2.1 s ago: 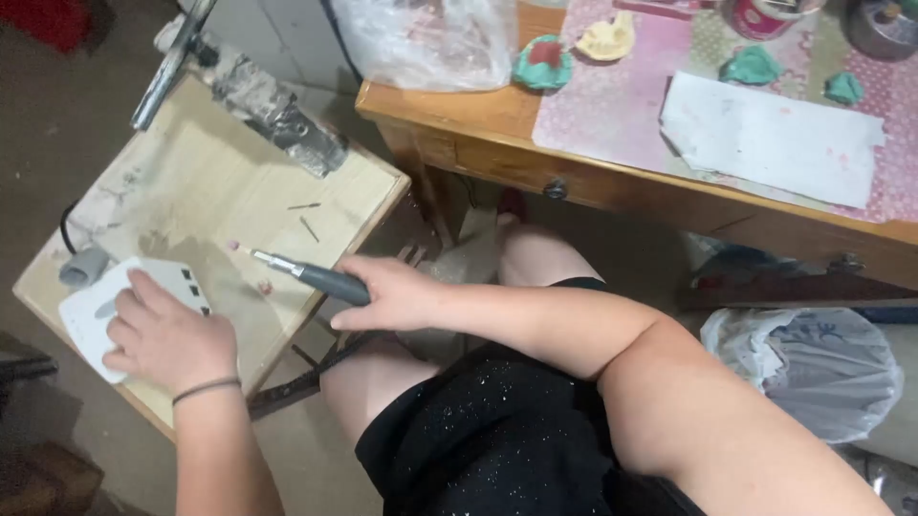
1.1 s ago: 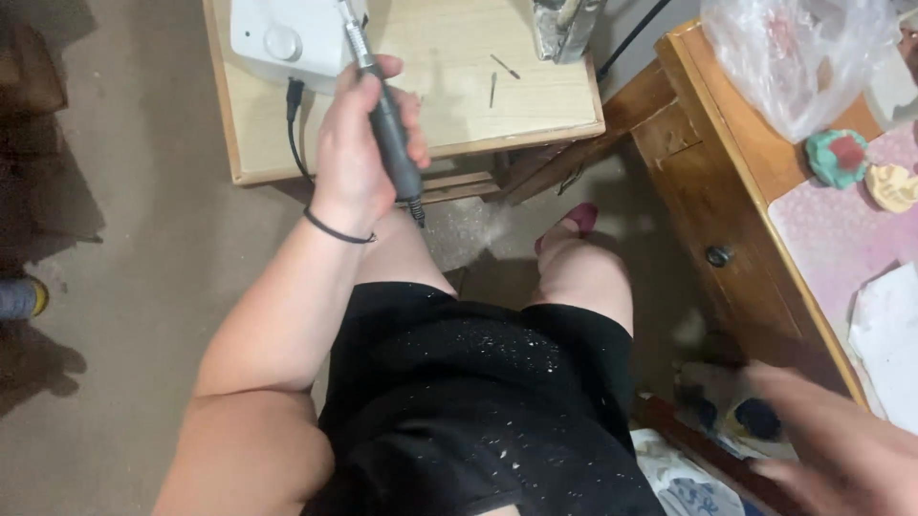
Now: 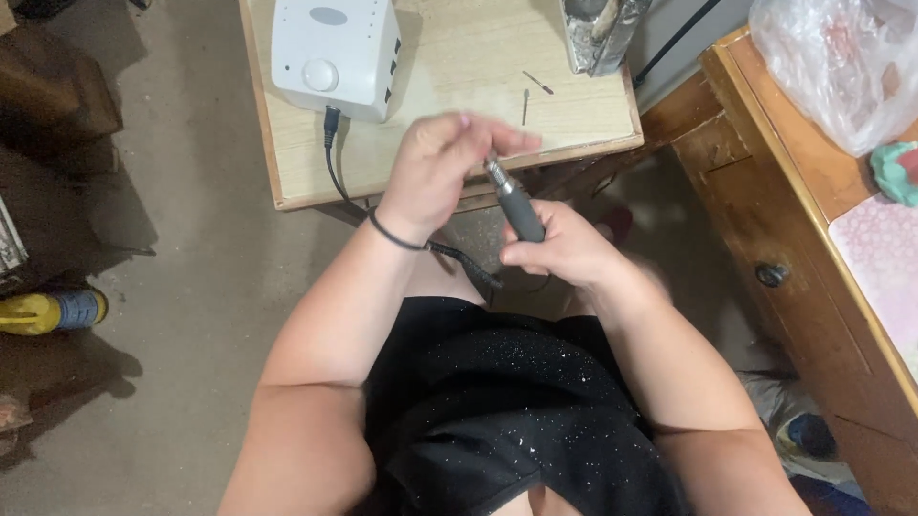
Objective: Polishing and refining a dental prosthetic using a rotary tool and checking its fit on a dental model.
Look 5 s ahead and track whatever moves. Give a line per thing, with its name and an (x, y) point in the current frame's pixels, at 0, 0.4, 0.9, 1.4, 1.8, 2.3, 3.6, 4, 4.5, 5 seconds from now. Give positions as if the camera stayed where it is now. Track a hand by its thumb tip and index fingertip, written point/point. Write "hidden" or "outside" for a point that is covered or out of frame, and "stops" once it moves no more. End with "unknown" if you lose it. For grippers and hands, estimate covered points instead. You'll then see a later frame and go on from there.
gray rotary tool handpiece: (518, 209) (569, 176) (608, 162) (563, 200) (545, 209) (543, 215) (593, 212) (576, 206) (570, 219) (577, 222)
pink-tipped grinding bit: (470, 128) (475, 115) (482, 99) (489, 82) stops
teal-tipped polishing bit: (525, 105) (525, 105) (521, 120) (517, 135) (497, 152) (516, 172) (601, 146) (577, 163) (542, 218) (548, 225)
small pink dental prosthetic with tooth: (447, 123) (447, 123) (447, 123) (447, 123) (447, 123) (447, 123) hidden (456, 123) (517, 216) (524, 220)
left hand: (489, 126)/(515, 145) (500, 66)/(481, 84) (522, 86)/(521, 102) (521, 127)/(504, 120) (501, 143)/(487, 139) (521, 172)/(511, 171) (423, 118)/(438, 126) (456, 130)/(463, 125) (522, 231)/(521, 201) (527, 234)/(526, 205)
right hand: (496, 254)/(511, 243) (538, 215)/(561, 212) (586, 183)/(586, 210) (543, 216)/(548, 179) (526, 224)/(527, 189) (564, 195)/(546, 237) (575, 204)/(575, 187) (560, 198)/(563, 222) (523, 232)/(558, 226) (530, 248)/(593, 233)

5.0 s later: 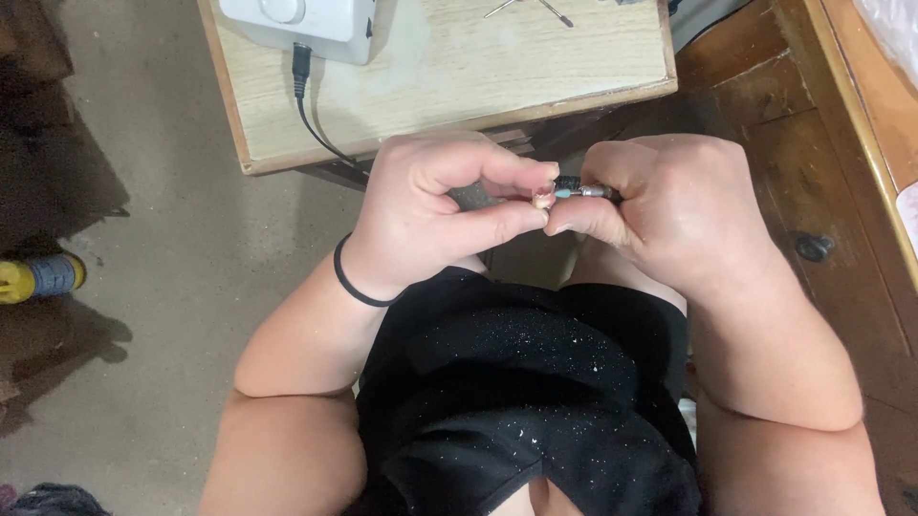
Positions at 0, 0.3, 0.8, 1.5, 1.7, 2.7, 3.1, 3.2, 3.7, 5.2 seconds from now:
small pink dental prosthetic with tooth: (544, 196) (545, 197) (544, 192) (548, 186) (548, 185) (546, 185) (552, 181) (553, 182) (553, 181) (558, 173)
left hand: (547, 212)/(548, 177) (547, 210)/(548, 180) (547, 205)/(548, 175) (552, 203)/(554, 163) (550, 201)/(554, 162) (546, 195)/(554, 167) (550, 199)/(551, 159) (550, 199)/(551, 159) (554, 198)/(553, 157) (559, 188)/(561, 151)
right hand: (547, 224)/(619, 205) (550, 221)/(619, 205) (549, 217)/(611, 198) (556, 209)/(620, 195) (559, 207)/(620, 195) (555, 203)/(615, 190) (550, 205)/(614, 186) (552, 205)/(613, 185) (556, 193)/(613, 186) (565, 187)/(610, 181)

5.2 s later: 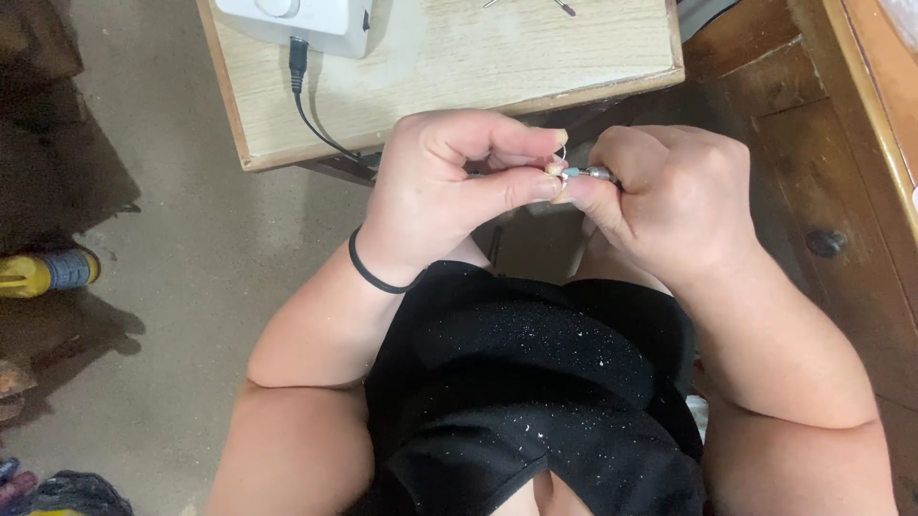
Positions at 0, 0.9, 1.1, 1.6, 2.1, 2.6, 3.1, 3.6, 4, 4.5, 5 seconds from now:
gray rotary tool handpiece: (605, 175) (611, 177) (610, 178) (611, 182) (608, 185) (609, 193) (611, 198) (614, 204) (614, 215) stops
teal-tipped polishing bit: (574, 172) (580, 175) (580, 177) (585, 183) (585, 190) (591, 201) (593, 210) (601, 217) (605, 226) (605, 222) (609, 229)
small pink dental prosthetic with tooth: (555, 168) (559, 168) (560, 171) (564, 183) (571, 181) (580, 194) (585, 201) (587, 211) (588, 227) stops
left hand: (557, 183)/(558, 145) (554, 187)/(555, 146) (557, 192)/(558, 149) (564, 208)/(566, 166) (569, 206)/(570, 160) (577, 216)/(578, 177) (580, 223)/(583, 184) (583, 231)/(588, 197) (588, 243)/(598, 210) (590, 238)/(597, 207) (594, 240)/(605, 204)
right hand: (564, 182)/(612, 175) (558, 190)/(617, 171) (563, 194)/(618, 175) (565, 206)/(604, 179) (570, 209)/(604, 174) (580, 225)/(609, 182) (583, 226)/(600, 186) (587, 233)/(600, 194) (580, 234)/(588, 212) (582, 226)/(596, 216) (584, 234)/(593, 205)

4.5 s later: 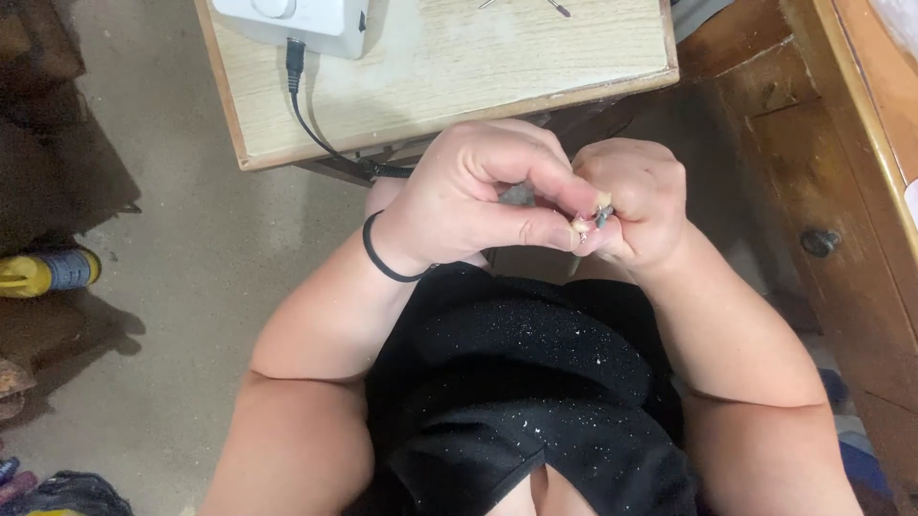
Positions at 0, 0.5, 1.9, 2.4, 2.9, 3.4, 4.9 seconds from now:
gray rotary tool handpiece: (607, 211) (611, 214) (613, 189) (612, 188) (609, 186) (604, 183) (601, 186)
teal-tipped polishing bit: (600, 221) (603, 228) (593, 193) (591, 193) (584, 189) (577, 185) (575, 187)
small pink dental prosthetic with tooth: (582, 225) (588, 224) (576, 190) (572, 188) (566, 190) (560, 191) (559, 186)
left hand: (583, 237)/(590, 206) (587, 239)/(597, 203) (576, 208)/(579, 170) (572, 203)/(573, 168) (570, 202)/(571, 175) (567, 189)/(566, 177) (566, 196)/(567, 174)
right hand: (576, 224)/(591, 215) (577, 233)/(588, 204) (575, 213)/(608, 188) (568, 211)/(613, 186) (567, 209)/(618, 188) (567, 198)/(626, 188) (568, 199)/(621, 191)

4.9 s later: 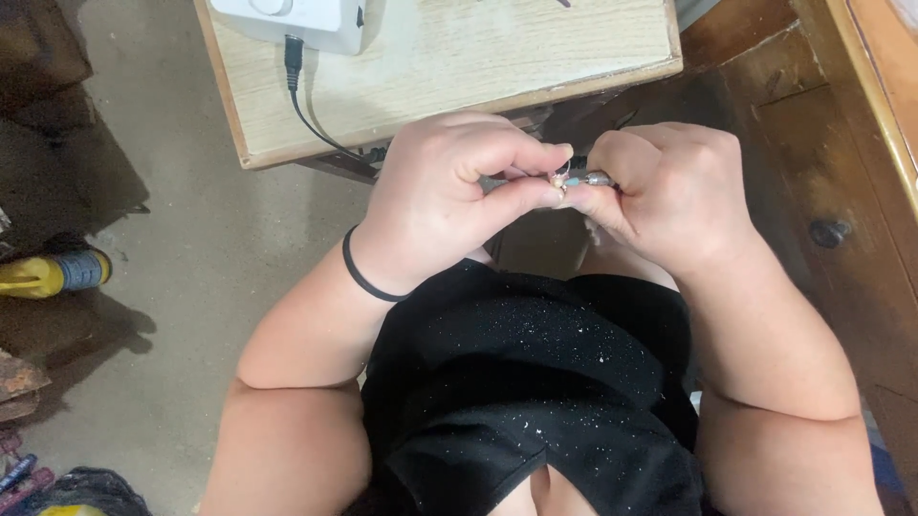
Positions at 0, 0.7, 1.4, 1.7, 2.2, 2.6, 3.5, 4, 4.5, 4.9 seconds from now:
gray rotary tool handpiece: (601, 179) (613, 178) (658, 181) (673, 193) (605, 187) (601, 191) (601, 192) (600, 191) (606, 195) (656, 184)
teal-tipped polishing bit: (575, 181) (586, 179) (682, 170) (716, 181) (589, 187) (587, 189) (587, 190) (588, 189) (596, 193) (681, 171)
small pink dental prosthetic with tooth: (556, 179) (556, 177) (564, 169) (583, 165) (580, 185) (577, 186) (580, 187) (580, 190) (586, 195) (585, 170)
left hand: (563, 190)/(565, 167) (558, 181)/(562, 162) (565, 177)/(580, 135) (577, 172)/(582, 146) (583, 189)/(589, 174) (578, 190)/(581, 177) (582, 190)/(582, 177) (585, 190)/(586, 179) (589, 198)/(590, 185) (579, 174)/(582, 160)
right hand: (568, 193)/(622, 184) (568, 199)/(624, 184) (585, 169)/(587, 162) (599, 179)/(596, 173) (564, 200)/(599, 207) (567, 205)/(585, 211) (581, 207)/(575, 219) (582, 207)/(573, 219) (579, 205)/(579, 221) (572, 196)/(588, 166)

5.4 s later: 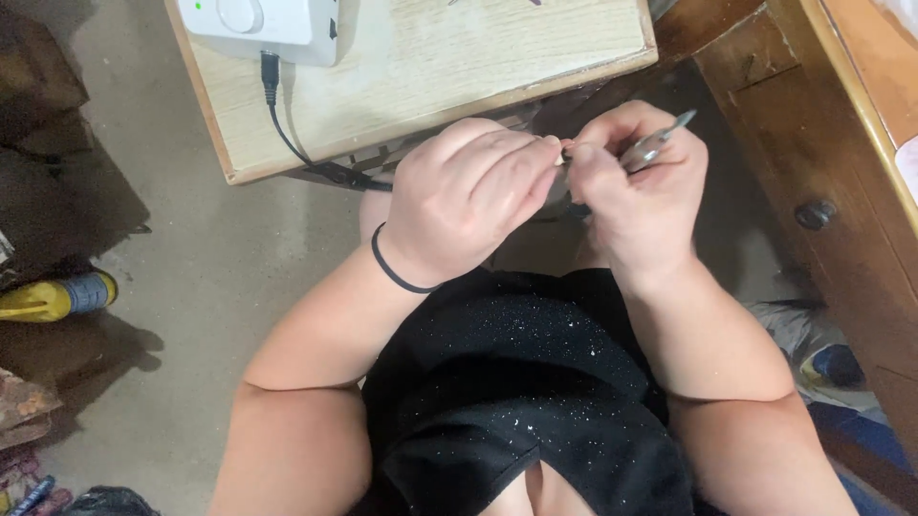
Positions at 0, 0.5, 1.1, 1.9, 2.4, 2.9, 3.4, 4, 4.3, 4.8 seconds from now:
gray rotary tool handpiece: (637, 156) (645, 166) (639, 188) (615, 175) (602, 171) stops
teal-tipped polishing bit: (681, 122) (671, 143) (683, 181) (573, 177) (562, 172) (559, 170) (561, 166) (561, 167) (573, 173) (569, 165)
small pink dental prosthetic with tooth: (562, 152) (550, 160) (573, 178) (552, 177) (551, 176) (545, 167) (540, 160) (542, 159) (556, 164) hidden
left hand: (555, 162)/(551, 147) (551, 163)/(541, 154) (576, 193)/(575, 164) (548, 182)/(569, 145) (550, 183)/(565, 148) (543, 175)/(558, 145) (544, 166)/(552, 136) (544, 165)/(551, 132) (549, 167)/(553, 137) (554, 160)/(555, 138)
right hand: (582, 148)/(580, 157) (579, 150)/(577, 121) (578, 168)/(577, 166) (547, 204)/(643, 178) (546, 187)/(646, 180) (553, 185)/(638, 182) (553, 180)/(642, 184) (558, 179)/(637, 180) (558, 194)/(618, 174) (556, 187)/(623, 176)

